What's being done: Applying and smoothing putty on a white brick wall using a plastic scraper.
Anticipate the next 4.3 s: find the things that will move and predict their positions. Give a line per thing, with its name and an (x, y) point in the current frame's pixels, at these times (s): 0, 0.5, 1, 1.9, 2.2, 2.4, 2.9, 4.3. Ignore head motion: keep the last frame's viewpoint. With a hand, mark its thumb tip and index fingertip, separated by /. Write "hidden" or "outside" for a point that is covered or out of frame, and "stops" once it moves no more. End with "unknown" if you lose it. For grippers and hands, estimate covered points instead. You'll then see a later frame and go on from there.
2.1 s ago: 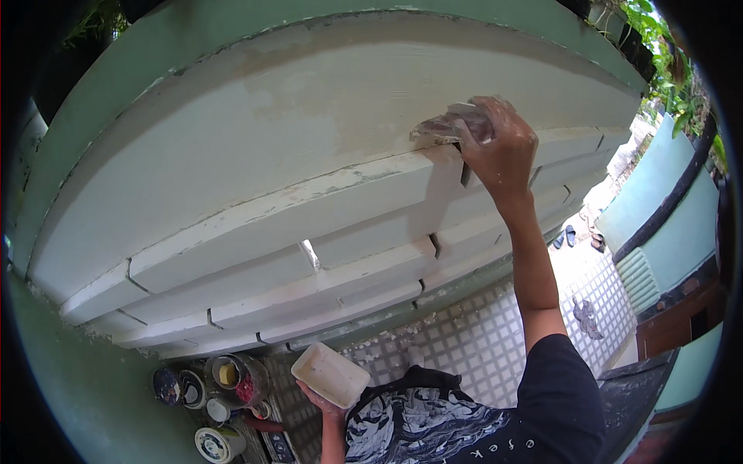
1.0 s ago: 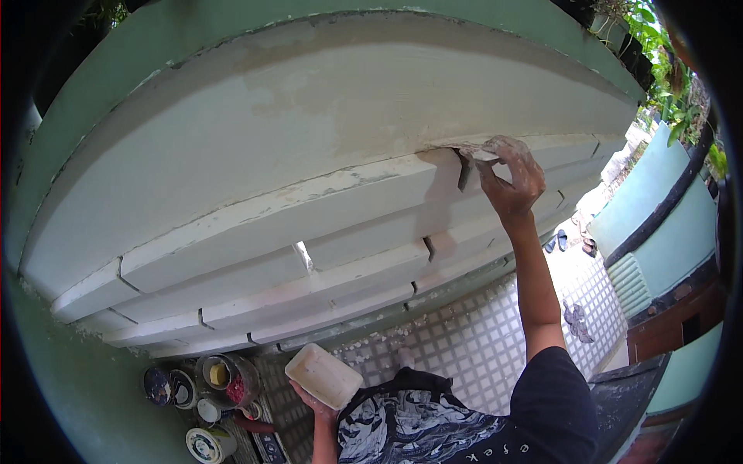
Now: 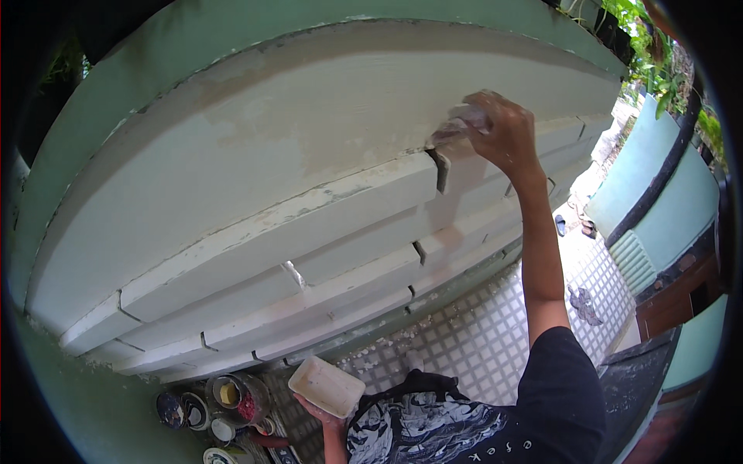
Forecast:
putty-covered red plastic scraper: (457, 125) (470, 117) (358, 333) (356, 339) (367, 338) (362, 340) (347, 349) (504, 153)
white rectangular putty tub: (326, 387) (338, 373) (336, 348) (336, 354) (342, 353) (346, 353) (347, 353) (327, 371)
left hand: (297, 397)/(314, 370) (300, 380)/(320, 357) (295, 362)/(318, 330) (306, 376)/(316, 347) (309, 377)/(329, 349) (314, 376)/(329, 347) (305, 361)/(332, 337) (293, 377)/(308, 354)
right hand: (466, 118)/(470, 98) (478, 112)/(487, 96) (377, 361)/(376, 327) (366, 343)/(374, 307) (373, 345)/(378, 323) (366, 349)/(365, 327) (355, 351)/(352, 332) (549, 192)/(527, 140)

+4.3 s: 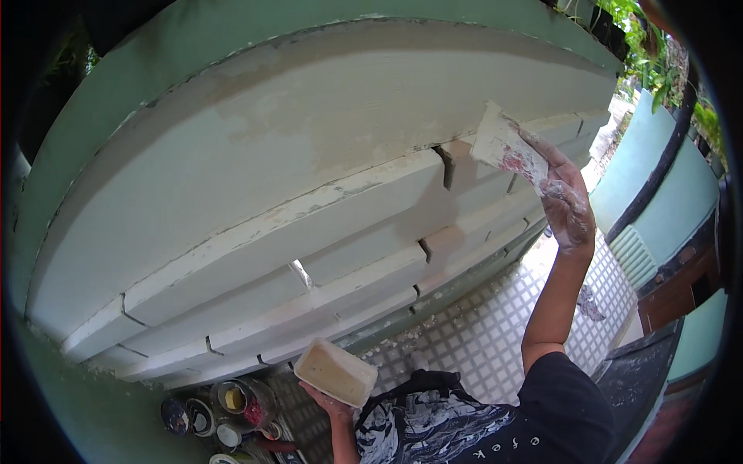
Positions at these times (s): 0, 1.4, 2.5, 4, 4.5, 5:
putty-covered red plastic scraper: (509, 148) (386, 105) (460, 117) (327, 163) (324, 167) (365, 134)
white rectangular putty tub: (336, 372) hidden (343, 369) (348, 369) stops
right hand: (553, 183)/(529, 136) (401, 83)/(418, 83) (460, 138)/(478, 105) (355, 191)/(350, 157) (347, 198)/(338, 162) (375, 186)/(383, 137)

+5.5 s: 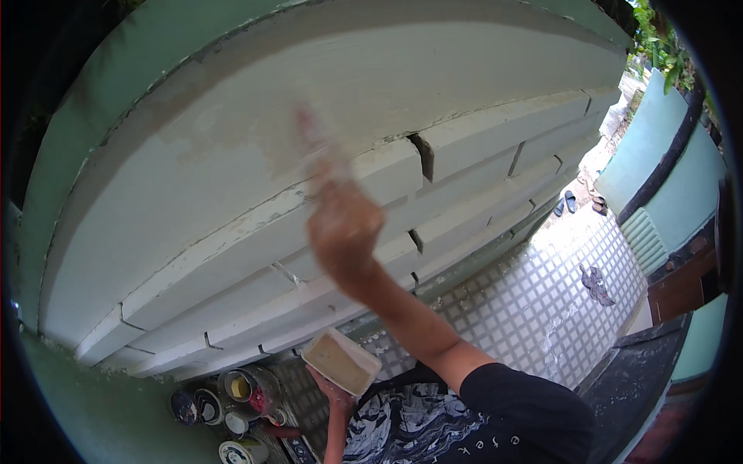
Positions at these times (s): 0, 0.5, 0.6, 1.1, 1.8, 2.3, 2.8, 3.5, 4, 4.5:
putty-covered red plastic scraper: (315, 140) (346, 133) (274, 165) (307, 156) (293, 181) (298, 169) (274, 217) (355, 300) (357, 321) (348, 342)
white rectangular putty tub: (341, 362) (338, 360) (337, 360) (337, 364) (336, 362) (333, 363) (349, 352) (341, 324) (339, 334) (336, 344)
left hand: (306, 368)/(321, 347) (302, 368)/(319, 346) (303, 366)/(318, 345) (301, 369)/(317, 348) (302, 370)/(317, 349) (298, 369)/(314, 348) (314, 357)/(331, 337) (307, 339)/(321, 313) (313, 353)/(321, 328) (315, 365)/(322, 340)
right hand: (330, 188)/(317, 150) (346, 177)/(357, 130) (312, 208)/(311, 163) (317, 203)/(328, 164) (312, 223)/(328, 185) (337, 206)/(327, 169) (301, 257)/(288, 241) (371, 301)/(364, 282) (369, 319)/(359, 302) (354, 350)/(348, 331)

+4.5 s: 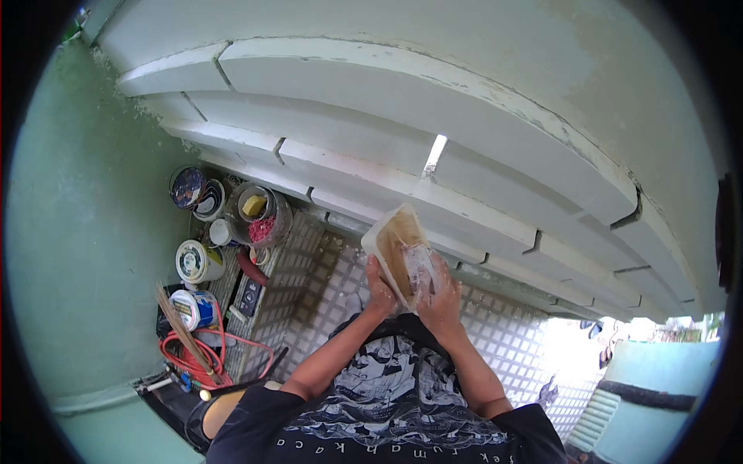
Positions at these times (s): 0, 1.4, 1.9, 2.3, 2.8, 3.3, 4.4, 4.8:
putty-covered red plastic scraper: (419, 267) (558, 250) (609, 101) (590, 86) (568, 80) (540, 37) (514, 20) (555, 91)
white rectangular putty tub: (401, 255) (318, 266) (320, 266) (313, 265) (309, 263) (326, 250) (325, 268) (329, 269)
left hand: (367, 257)/(389, 240) (287, 251)/(312, 241) (289, 254)/(315, 240) (282, 254)/(305, 241) (278, 247)/(306, 235) (299, 230)/(326, 226) (298, 247)/(324, 244) (304, 248)/(331, 246)
right hand: (418, 278)/(428, 258) (545, 282)/(563, 271) (594, 143)/(634, 112) (552, 131)/(604, 87) (533, 109)/(582, 69) (488, 96)/(523, 24) (456, 63)/(487, 8) (553, 118)/(583, 96)

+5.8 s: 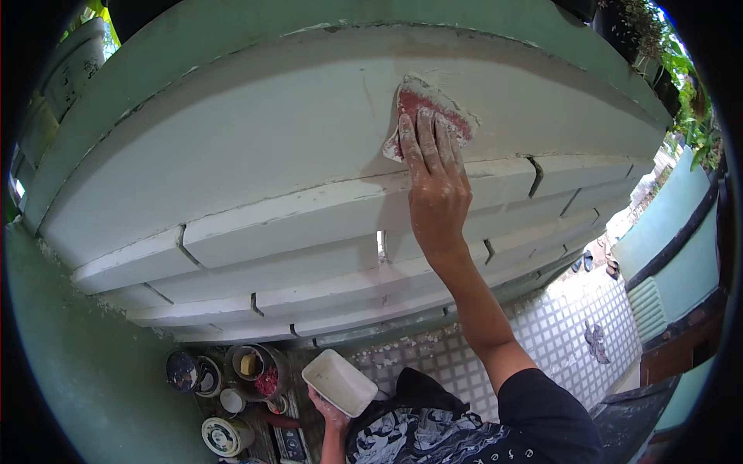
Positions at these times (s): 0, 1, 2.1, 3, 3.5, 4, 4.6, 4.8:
putty-covered red plastic scraper: (427, 116) (418, 124) (354, 151) (341, 318) (351, 344) (352, 340) (444, 306) (497, 287)
white rectangular putty tub: (339, 383) (369, 362) (374, 344) (324, 336) (336, 344) (343, 337) (360, 351) (353, 361)
left hand: (307, 383)/(325, 366) (338, 357)/(356, 342) (340, 340)/(361, 325) (288, 339)/(310, 320) (297, 355)/(321, 337) (303, 345)/(325, 327) (319, 344)/(347, 331) (317, 352)/(342, 340)
right hand: (415, 160)/(408, 127) (425, 175)/(410, 132) (381, 196)/(368, 155) (359, 320)/(356, 300) (359, 355)/(356, 335) (364, 344)/(363, 328) (462, 309)/(456, 292) (509, 295)/(514, 275)

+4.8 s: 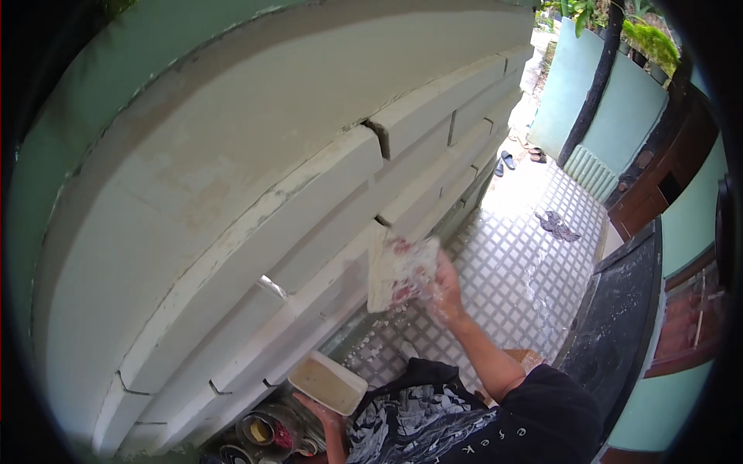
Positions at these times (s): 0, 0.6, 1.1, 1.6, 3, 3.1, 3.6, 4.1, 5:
putty-covered red plastic scraper: (401, 269) (433, 98) (419, 95) (424, 90) (422, 84) (411, 84) (433, 73) (452, 72) (455, 63)
right hand: (417, 272)/(414, 246) (451, 92)/(465, 80) (435, 82)/(464, 77) (437, 73)/(462, 71) (427, 65)/(447, 59) (423, 59)/(449, 54) (429, 58)/(432, 57) (452, 54)/(450, 64) (462, 41)/(484, 44)

